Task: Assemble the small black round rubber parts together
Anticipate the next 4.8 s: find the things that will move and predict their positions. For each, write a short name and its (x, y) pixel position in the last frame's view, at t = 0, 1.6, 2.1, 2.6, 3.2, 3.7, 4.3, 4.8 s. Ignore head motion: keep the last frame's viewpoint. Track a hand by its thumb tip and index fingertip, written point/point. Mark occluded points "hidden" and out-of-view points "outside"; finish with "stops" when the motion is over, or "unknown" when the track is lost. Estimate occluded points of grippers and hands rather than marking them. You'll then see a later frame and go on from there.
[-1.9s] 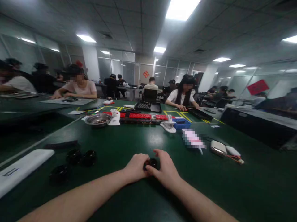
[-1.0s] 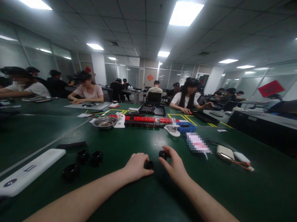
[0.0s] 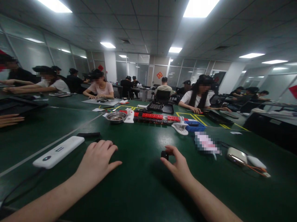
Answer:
black round fitting body: hidden (102, 157) (102, 157) (105, 152) (154, 154) (154, 154) (152, 158) (155, 160)
small black round cap: (165, 155) hidden hidden hidden hidden hidden (159, 146) (162, 146)
black round rubber fitting: (99, 144) (99, 144) (99, 144) (107, 140) (134, 136) (154, 133) stops
black round rubber fitting: (110, 147) (110, 147) (110, 147) (114, 142) (156, 138) (160, 137) stops
left hand: (121, 162)/(118, 151) (108, 160)/(106, 146) (83, 137)/(91, 137) (104, 134)/(109, 135) (152, 133)/(150, 132) (151, 130)/(149, 125) (153, 162)/(156, 156) (158, 166)/(162, 156)
right hand: (163, 157)/(165, 148) (157, 167)/(151, 158) (124, 158)/(131, 147) (114, 141)/(118, 138) (157, 133)/(158, 131) (165, 133)/(166, 131) (158, 149)/(159, 144) (165, 146)/(166, 146)

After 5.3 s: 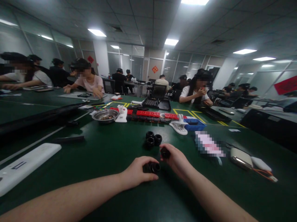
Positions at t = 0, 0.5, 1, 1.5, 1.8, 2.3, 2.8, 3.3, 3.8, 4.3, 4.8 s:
black round fitting body: (151, 167) (151, 158) (152, 159) (159, 151) (158, 150) (158, 144) stops
small black round cap: (165, 152) (156, 157) (154, 157) (159, 149) (159, 148) (158, 142) stops
black round rubber fitting: (150, 135) (150, 135) (150, 135) (150, 135) (150, 135) (151, 135) (150, 135) (150, 134) (144, 132) (119, 149) (147, 188)
left hand: (157, 178)/(159, 164) (158, 166)/(157, 157) (154, 158)/(154, 155) (152, 158)/(152, 150) (145, 148)/(144, 142) (153, 131)/(153, 129) (146, 129)/(146, 127) (149, 134)/(150, 131) (146, 131)/(147, 129) (123, 157)/(125, 145) (149, 207)/(153, 179)
right hand: (165, 146)/(159, 148) (157, 160)/(155, 151) (151, 169)/(151, 151) (160, 154)/(157, 144) (157, 154)/(165, 136) (152, 149)/(160, 133) unknown

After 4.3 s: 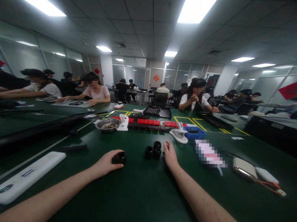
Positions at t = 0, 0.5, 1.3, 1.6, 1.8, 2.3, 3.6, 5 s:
black round rubber fitting: (119, 158) (144, 198) (144, 200) (145, 199) (142, 200) (143, 200) (146, 199) (143, 198)
left hand: (122, 165)/(124, 153) (146, 218)/(150, 189) (145, 218)/(150, 192) (146, 219)/(150, 194) (144, 220)/(152, 191) (143, 221)/(151, 193) (146, 219)/(150, 197) (145, 218)/(150, 197)
right hand: (164, 144)/(165, 141) (139, 199)/(142, 182) (143, 210)/(138, 192) (141, 207)/(145, 180) (142, 210)/(138, 190) (145, 212)/(140, 191) (138, 208)/(147, 186) (150, 202)/(148, 180)

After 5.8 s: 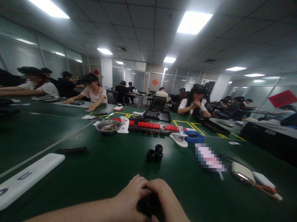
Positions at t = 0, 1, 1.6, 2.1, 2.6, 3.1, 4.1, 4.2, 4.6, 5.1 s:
black round rubber fitting: (149, 205) (149, 203) (148, 203) (150, 205) (150, 204) (151, 202) (150, 203) (151, 202) (151, 202) (152, 200)
right hand: (153, 215)/(146, 190) (147, 212)/(144, 194) (145, 216)/(144, 189) (148, 219)/(146, 186) (148, 216)/(149, 186) (153, 209)/(152, 182) (146, 218)/(148, 181) (147, 213)/(150, 180) (148, 213)/(151, 177) (159, 211)/(150, 184)

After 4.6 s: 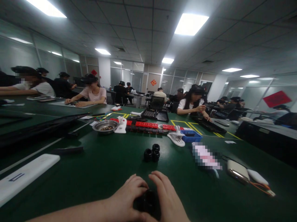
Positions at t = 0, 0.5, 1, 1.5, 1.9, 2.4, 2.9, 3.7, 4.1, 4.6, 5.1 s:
left hand: outside/(152, 200) outside/(152, 202) (144, 220)/(151, 199) (145, 221)/(151, 201) (146, 221)/(150, 200) outside/(149, 196) (145, 221)/(152, 193) (147, 221)/(150, 196) (145, 221)/(152, 196) (142, 221)/(150, 197) outside/(152, 194)
right hand: (143, 213)/(147, 177) (155, 211)/(146, 184) (148, 208)/(143, 188) (145, 205)/(148, 183) (144, 210)/(148, 179) (153, 205)/(150, 176) (149, 211)/(143, 184) (140, 213)/(148, 178) (148, 211)/(144, 182) (150, 214)/(142, 186) (151, 216)/(140, 190)

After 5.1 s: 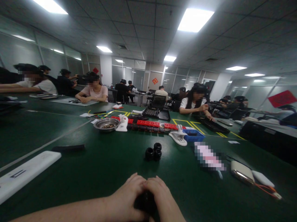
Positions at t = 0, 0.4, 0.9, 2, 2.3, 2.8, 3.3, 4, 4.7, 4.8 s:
left hand: (145, 221)/(153, 193) (145, 219)/(153, 195) (146, 221)/(152, 196) (144, 217)/(153, 195) (146, 219)/(153, 197) (145, 217)/(154, 195) (144, 167)/(140, 152) (150, 159)/(148, 144) (150, 158)/(145, 142) (146, 155)/(141, 142)
right hand: (153, 216)/(141, 189) (152, 208)/(146, 184) (147, 210)/(149, 178) (153, 217)/(142, 188) (151, 207)/(148, 183) (154, 213)/(144, 189) (165, 163)/(165, 156) (158, 159)/(161, 157) (160, 156)/(164, 152) (164, 155)/(167, 151)

